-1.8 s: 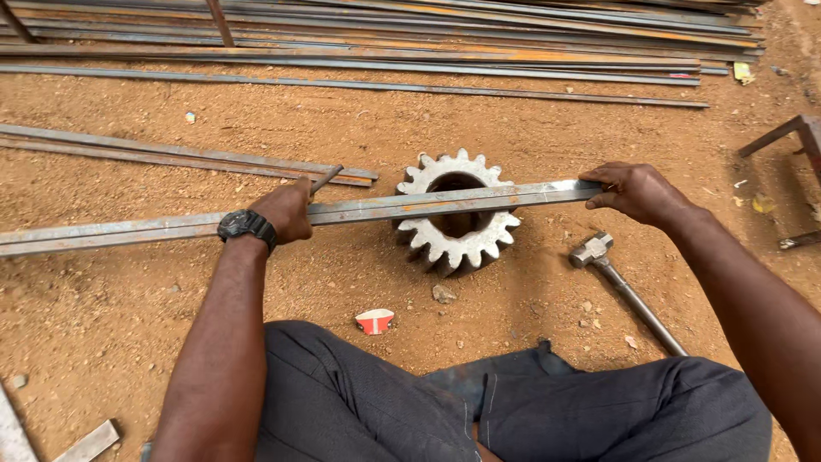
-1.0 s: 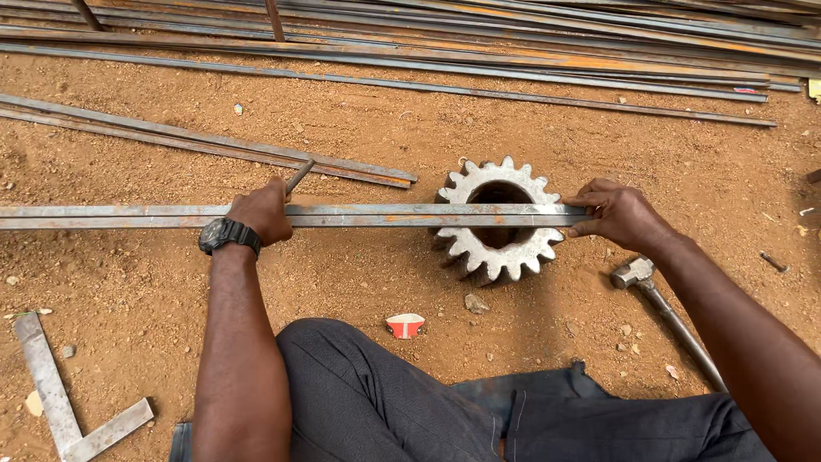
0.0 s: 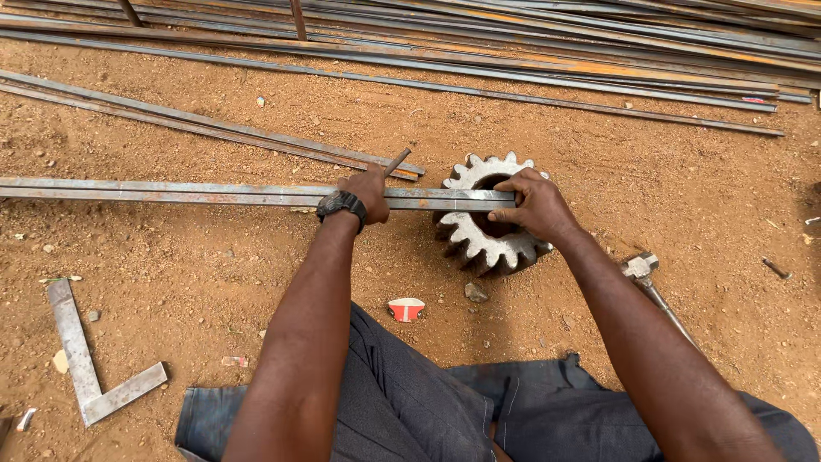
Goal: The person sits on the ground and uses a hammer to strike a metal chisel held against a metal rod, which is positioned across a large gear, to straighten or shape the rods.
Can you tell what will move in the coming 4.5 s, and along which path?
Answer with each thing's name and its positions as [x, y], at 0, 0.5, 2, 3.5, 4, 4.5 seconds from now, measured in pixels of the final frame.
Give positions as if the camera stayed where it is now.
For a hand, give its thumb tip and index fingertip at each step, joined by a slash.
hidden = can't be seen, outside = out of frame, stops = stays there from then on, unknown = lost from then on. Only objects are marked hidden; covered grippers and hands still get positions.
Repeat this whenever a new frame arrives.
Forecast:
dark metal chisel: [395, 164] [394, 172] [380, 168] [437, 153] stops
steel hammer: [659, 299] [659, 299] [659, 299] [640, 280] [590, 277] [596, 275]
pair of long grey metal rods: [257, 195] [258, 201] [254, 202] [264, 203] [275, 200] [280, 199]
left hand: [380, 212]/[375, 178] [388, 236]/[375, 195] [381, 231]/[364, 195] [454, 174]/[449, 172] stops
right hand: [491, 217]/[497, 193] [494, 228]/[498, 204] [478, 222]/[482, 194] [631, 272]/[632, 300] [584, 278]/[586, 301] [581, 279]/[582, 297]

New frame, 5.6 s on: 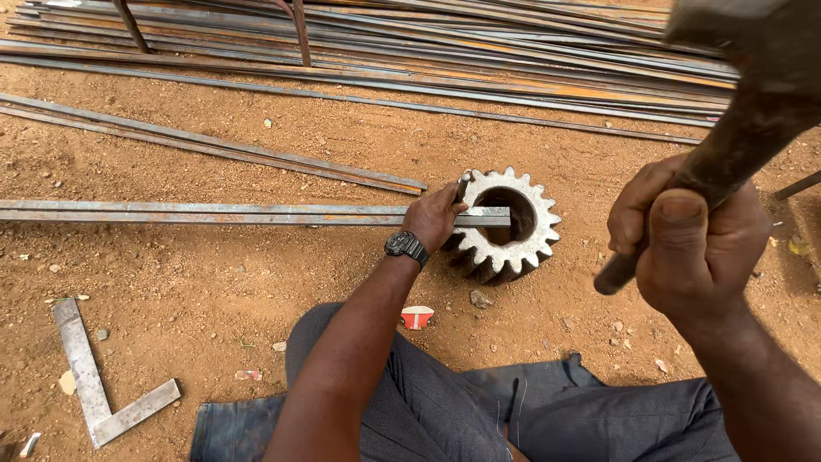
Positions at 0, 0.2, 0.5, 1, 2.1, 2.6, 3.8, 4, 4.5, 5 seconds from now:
dark metal chisel: [460, 190] [459, 192] [447, 177] [445, 181] [465, 194] [459, 177] [421, 179] [417, 179] [413, 167] [456, 177]
steel hammer: [725, 148] [523, 209] [560, 293] [556, 314] [755, 175] [601, 282] [573, 287] stops
pair of long grey metal rods: [254, 214] [251, 214] [256, 215] [265, 215] [253, 212] [259, 212] [298, 219] [294, 220] stops
left hand: [464, 204]/[455, 197] [464, 203]/[455, 197] [457, 197]/[455, 193] [458, 205]/[454, 198] [467, 212]/[461, 195] [461, 202]/[457, 197] [422, 232]/[410, 202] [415, 233]/[404, 205] [427, 208]/[407, 192] [468, 204]/[464, 193]
right hand: [650, 210]/[625, 224] [522, 218]/[534, 231] [544, 288]/[558, 311] [539, 307]/[549, 329] [749, 172]/[684, 184] [582, 274]/[590, 297] [493, 236]/[501, 227] [485, 237]/[492, 225] [482, 239]/[488, 230] [534, 297]/[550, 275]

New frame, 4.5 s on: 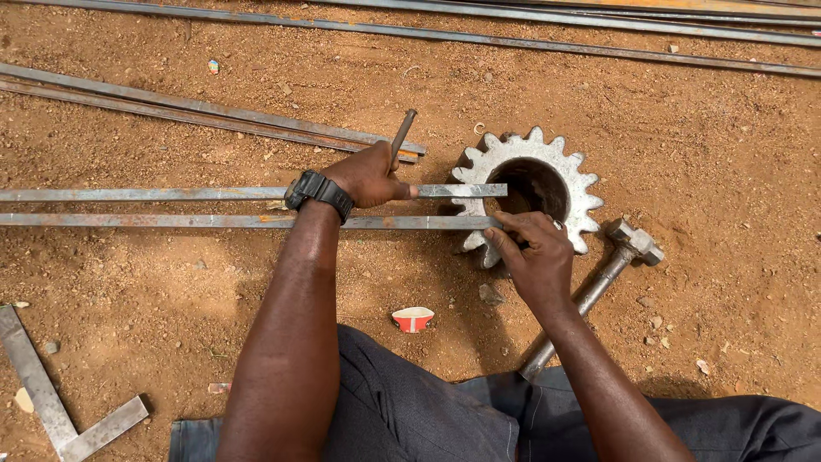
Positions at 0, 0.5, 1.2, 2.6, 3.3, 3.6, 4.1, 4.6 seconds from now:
dark metal chisel: [400, 137] [456, 156] [448, 166] [465, 194] [370, 108] [128, 180] [163, 239] [119, 269]
steel hammer: [598, 287] [598, 287] [606, 293] outside [647, 262] [624, 254] stops
pair of long grey metal rods: [251, 208] [247, 211] [189, 215] [189, 215] [189, 215] [189, 215] [116, 217] [73, 230]
left hand: [419, 194]/[394, 169] [472, 193]/[467, 176] [465, 197]/[458, 186] [463, 210]/[464, 195] [398, 129]/[393, 121] [178, 156]/[166, 158] [140, 202]/[187, 198] [115, 232]/[138, 222]
right hand: [490, 235]/[497, 221] [551, 301]/[573, 273] [587, 311]/[590, 302] outside [641, 305]/[649, 299] [574, 274]/[609, 240] [455, 221]/[467, 179] [443, 232]/[445, 191]

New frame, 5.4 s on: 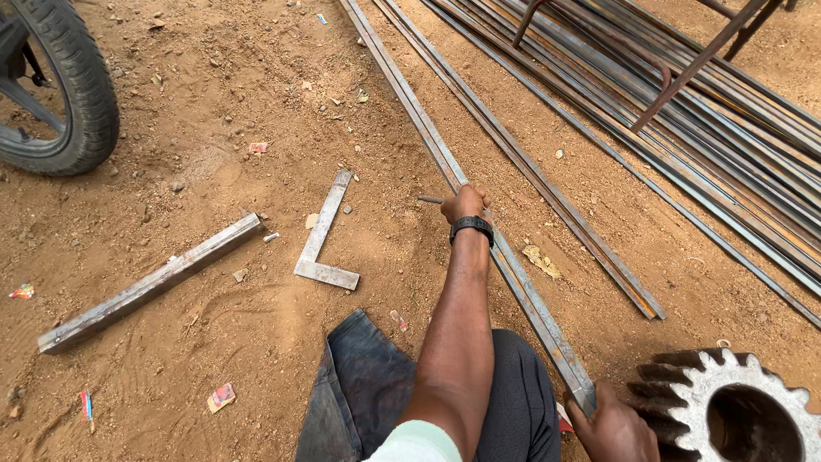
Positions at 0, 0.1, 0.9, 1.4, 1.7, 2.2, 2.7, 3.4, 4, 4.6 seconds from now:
dark metal chisel: [435, 200] [434, 200] [432, 190] [534, 165] [542, 148] [771, 424] [663, 376] outside outside [711, 367]
pair of long grey metal rods: [449, 167] [447, 166] [443, 157] [482, 111] [518, 130] [540, 181] stops
left hand: [469, 192]/[454, 199] [468, 195]/[449, 203] [461, 183]/[454, 188] [573, 177]/[552, 177] [570, 150]/[565, 158] [760, 433]/[727, 409] [643, 380]/[640, 359] outside outside [740, 392]/[697, 383]
right hand: [573, 404]/[599, 403] [566, 399]/[591, 401] [555, 369]/[569, 374] [616, 297]/[652, 264] [661, 361]/[685, 346] outside outside outside outside outside

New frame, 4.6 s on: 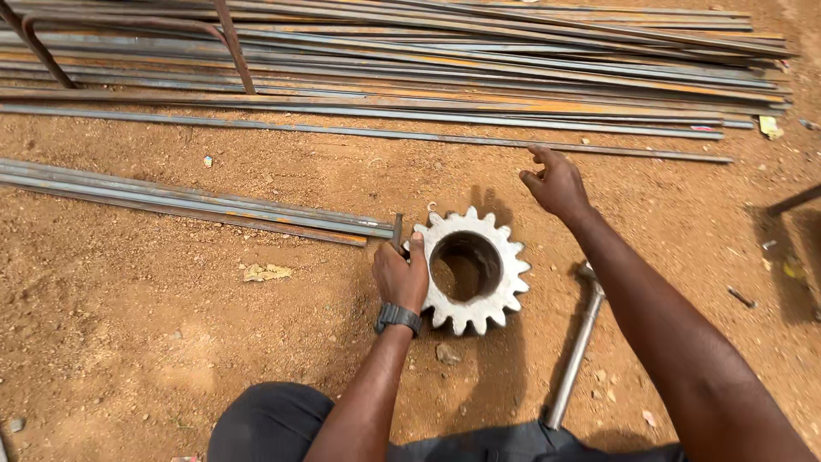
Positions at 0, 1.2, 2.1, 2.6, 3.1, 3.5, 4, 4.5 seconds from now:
dark metal chisel: [398, 235] [421, 225] [378, 205] [352, 194] [326, 226] [393, 236] [390, 240] [399, 239]
pair of long rusty metal rods: [372, 109] [413, 100] [407, 253] [389, 218] [395, 237] [477, 250] [519, 255] [534, 255]
left hand: [419, 236]/[404, 250] [439, 220]/[424, 239] [302, 192]/[319, 214] [370, 195]/[377, 205] [343, 218]/[351, 241] [414, 231]/[417, 248] stops
right hand: [522, 176]/[533, 149] [520, 109]/[521, 105] [592, 301]/[605, 283] [557, 237]/[569, 215] [639, 253]/[653, 221] [561, 26]/[496, 62] [505, 280]/[519, 230] [578, 271]/[579, 242]

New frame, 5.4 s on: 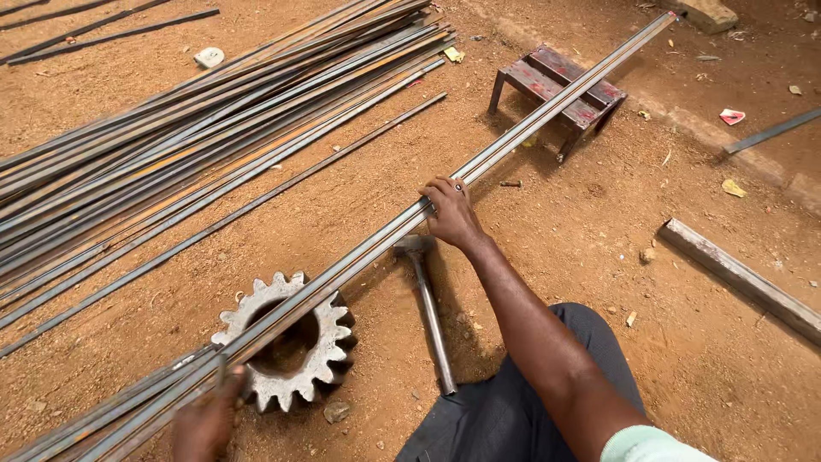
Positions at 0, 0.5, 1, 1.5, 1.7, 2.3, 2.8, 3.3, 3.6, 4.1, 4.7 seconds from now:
dark metal chisel: [221, 372] [205, 384] [188, 396] [171, 409] [182, 407] [178, 390] outside outside [73, 426] [167, 350] [149, 345]
pair of long rusty metal rods: [385, 240] [440, 213] [453, 211] [420, 232] [419, 245] [398, 251] [355, 287] [308, 323] [331, 296] [371, 257] [379, 243]
right hand: [423, 221]/[414, 190] [359, 266]/[350, 267] [454, 214]/[438, 208] [468, 204]/[454, 210] [476, 206]/[466, 215] [447, 199]/[436, 202] [383, 245]/[402, 234] [377, 249]/[402, 244] [415, 213]/[426, 216] [405, 213]/[419, 221] [417, 263]/[436, 252]

